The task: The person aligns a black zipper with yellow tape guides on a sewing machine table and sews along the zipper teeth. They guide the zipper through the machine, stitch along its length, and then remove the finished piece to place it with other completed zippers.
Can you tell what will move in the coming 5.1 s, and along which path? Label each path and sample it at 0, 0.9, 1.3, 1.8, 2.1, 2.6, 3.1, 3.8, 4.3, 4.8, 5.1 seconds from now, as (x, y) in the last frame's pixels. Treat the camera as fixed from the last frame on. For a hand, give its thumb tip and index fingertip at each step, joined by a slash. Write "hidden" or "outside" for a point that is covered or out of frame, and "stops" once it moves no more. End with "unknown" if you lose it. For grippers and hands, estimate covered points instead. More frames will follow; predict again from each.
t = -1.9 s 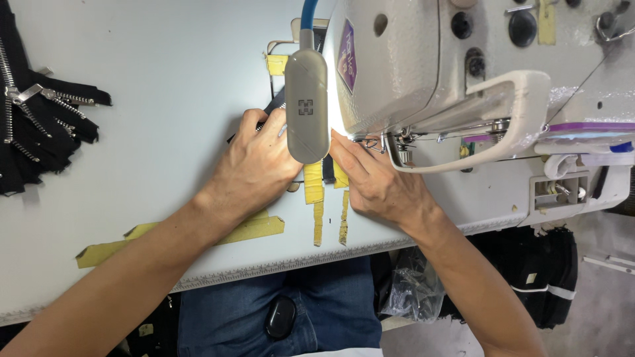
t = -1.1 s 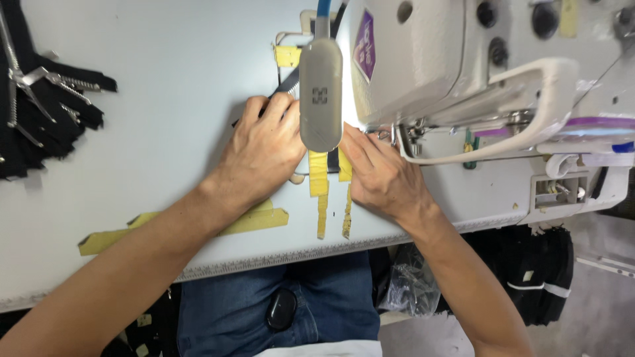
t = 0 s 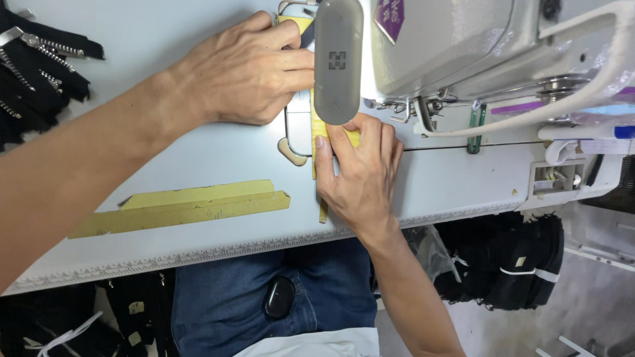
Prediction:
black zipper with metal teeth: (308, 35) (339, 120) (340, 113) (340, 113) (339, 115) (296, 37) (303, 32) (336, 136) stops
left hand: (289, 70)/(285, 85) (295, 105)/(306, 110) (308, 121)/(332, 104) (301, 100)/(301, 117) (291, 84)/(295, 116) (306, 84)/(298, 104) (311, 82)/(303, 108) (294, 92)/(298, 127) (295, 109)/(293, 129) (296, 109)/(300, 124) (297, 104)/(299, 124)
right hand: (323, 141)/(326, 127) (329, 162)/(341, 134) (334, 161)/(340, 143) (340, 163)/(338, 142) (333, 135)/(341, 131) (332, 125)/(336, 134) (340, 129)/(340, 129) (372, 143)/(340, 116) (371, 140)/(338, 117) (371, 142)/(336, 117) (366, 139)/(338, 121)

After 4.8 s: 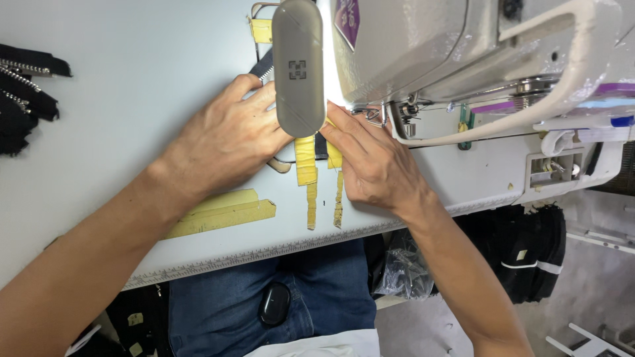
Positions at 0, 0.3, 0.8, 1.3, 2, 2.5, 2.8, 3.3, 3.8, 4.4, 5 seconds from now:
black zipper with metal teeth: (320, 145) (321, 145) (319, 145) (318, 146) (318, 145) (318, 142) (319, 143) (320, 137) (324, 137) (322, 124) (322, 129)
left hand: (281, 118)/(286, 133) (281, 113)/(285, 133) (281, 114)/(287, 131) (279, 116)/(285, 132) (280, 114)/(283, 135) (283, 115)/(285, 124) (271, 97)/(280, 90) (278, 95)/(275, 104) (276, 104)/(282, 120) (282, 128)/(308, 125) (294, 133)/(316, 126)
right hand: (360, 148)/(322, 124) (355, 145)/(325, 128) (349, 154)/(324, 126) (342, 157)/(321, 123) (344, 155)/(324, 127) (343, 155)/(324, 122) (352, 153)/(327, 127) (353, 153)/(323, 121) (369, 150)/(341, 127) (350, 168)/(322, 147) (347, 167)/(320, 149)

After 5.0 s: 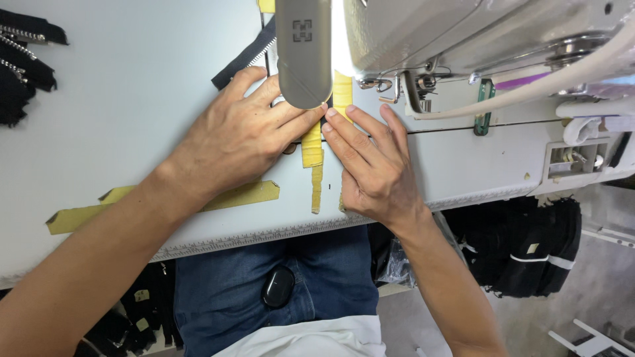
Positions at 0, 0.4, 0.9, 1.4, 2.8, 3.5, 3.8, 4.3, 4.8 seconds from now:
black zipper with metal teeth: (327, 107) (329, 94) (325, 114) (321, 112) (257, 30) (256, 22) (256, 19) (259, 13) (256, 7)
left hand: (297, 111)/(321, 104) (295, 107)/(323, 98) (297, 111)/(299, 120) (264, 97)/(287, 90) (283, 102)/(298, 104) (280, 92)/(288, 92) (280, 88)/(291, 92) (279, 96)/(290, 93) (288, 83)/(292, 63)
right hand: (353, 148)/(325, 129) (355, 151)/(326, 127) (355, 154)/(324, 126) (344, 153)/(323, 125) (341, 155)/(328, 128) (348, 140)/(341, 104) (338, 146)/(324, 106) (329, 143)/(321, 104) (336, 132)/(338, 99)

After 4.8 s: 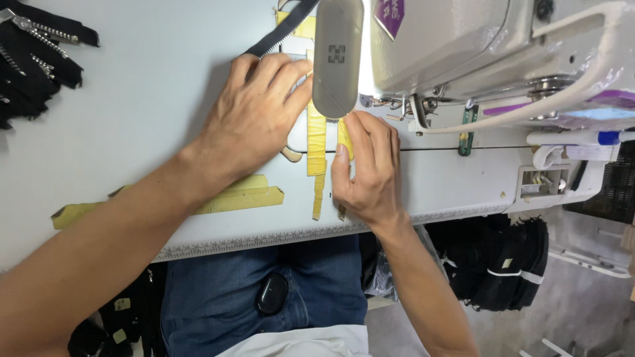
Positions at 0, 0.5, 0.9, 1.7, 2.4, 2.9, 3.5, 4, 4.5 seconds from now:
black zipper with metal teeth: (283, 32) (294, 22) (338, 101) (279, 45) (293, 13) (292, 11) (287, 12) (289, 5) (287, 6)
left hand: (303, 99)/(308, 81) (283, 79)/(282, 92) (289, 84)/(327, 91) (317, 105)/(334, 94) (286, 89)/(298, 97) (296, 90)/(303, 101) (293, 98)/(302, 99) (278, 85)/(297, 83) (285, 91)/(300, 93)
right hand: (345, 145)/(348, 115) (338, 148)/(338, 114) (340, 148)/(341, 114) (347, 142)/(340, 113) (345, 128)/(335, 102) (339, 127)/(336, 101) (332, 128)/(335, 106) (339, 130)/(339, 103) (337, 128)/(339, 102)

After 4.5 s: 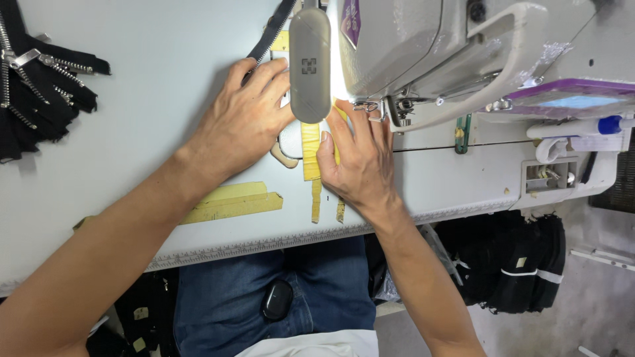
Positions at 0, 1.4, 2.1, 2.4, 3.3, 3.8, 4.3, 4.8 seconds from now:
black zipper with metal teeth: (275, 26) (253, 128) (247, 205) (289, 200) (328, 175) stops
left hand: (279, 102)/(293, 103) (198, 122)/(220, 118) (218, 163)/(192, 141) (280, 162)/(259, 133) (311, 195)/(295, 160) (311, 190)/(305, 193) (306, 205)/(315, 194) (291, 215)/(313, 199)
right hand: (329, 134)/(329, 109) (330, 136)/(337, 116) (264, 173)/(269, 156) (322, 183)/(334, 162) (346, 146)/(341, 123) (327, 221)/(320, 206) stops

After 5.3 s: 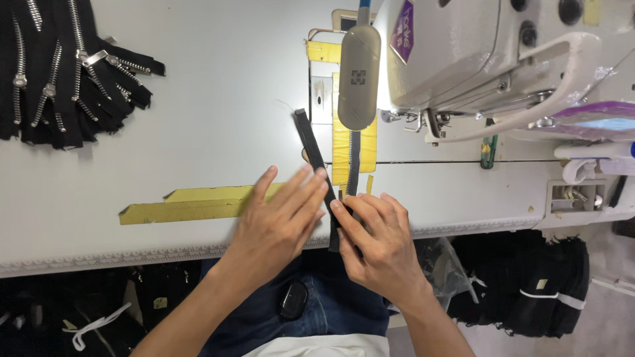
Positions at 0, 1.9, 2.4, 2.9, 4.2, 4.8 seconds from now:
black fabric strip: hidden outside outside (369, 209) (407, 199) (399, 194)
left hand: (321, 210)/(328, 184) outside outside (371, 246)/(366, 234) (373, 194)/(386, 189) (368, 185)/(357, 189)

